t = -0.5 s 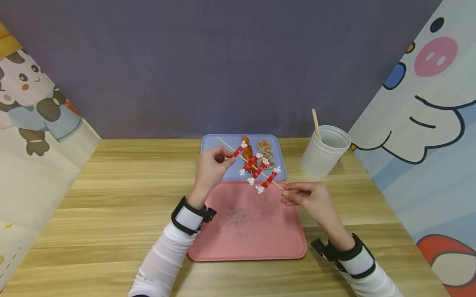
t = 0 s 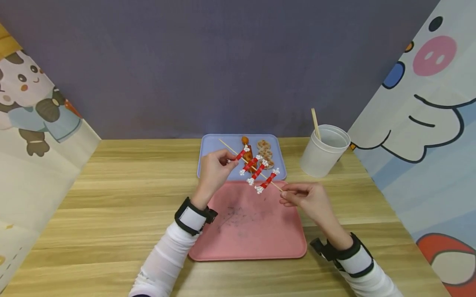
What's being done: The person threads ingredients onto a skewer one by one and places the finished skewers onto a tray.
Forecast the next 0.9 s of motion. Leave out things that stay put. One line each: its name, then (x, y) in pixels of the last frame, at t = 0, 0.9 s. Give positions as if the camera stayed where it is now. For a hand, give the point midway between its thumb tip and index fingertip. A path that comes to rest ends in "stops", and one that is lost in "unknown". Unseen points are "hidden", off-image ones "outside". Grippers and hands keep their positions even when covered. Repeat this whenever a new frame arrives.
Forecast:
skewer of red and white pieces: (254, 168) (245, 157)
red and white crab stick piece: (241, 154) (240, 143)
left hand: (239, 161) (208, 153)
right hand: (285, 193) (255, 188)

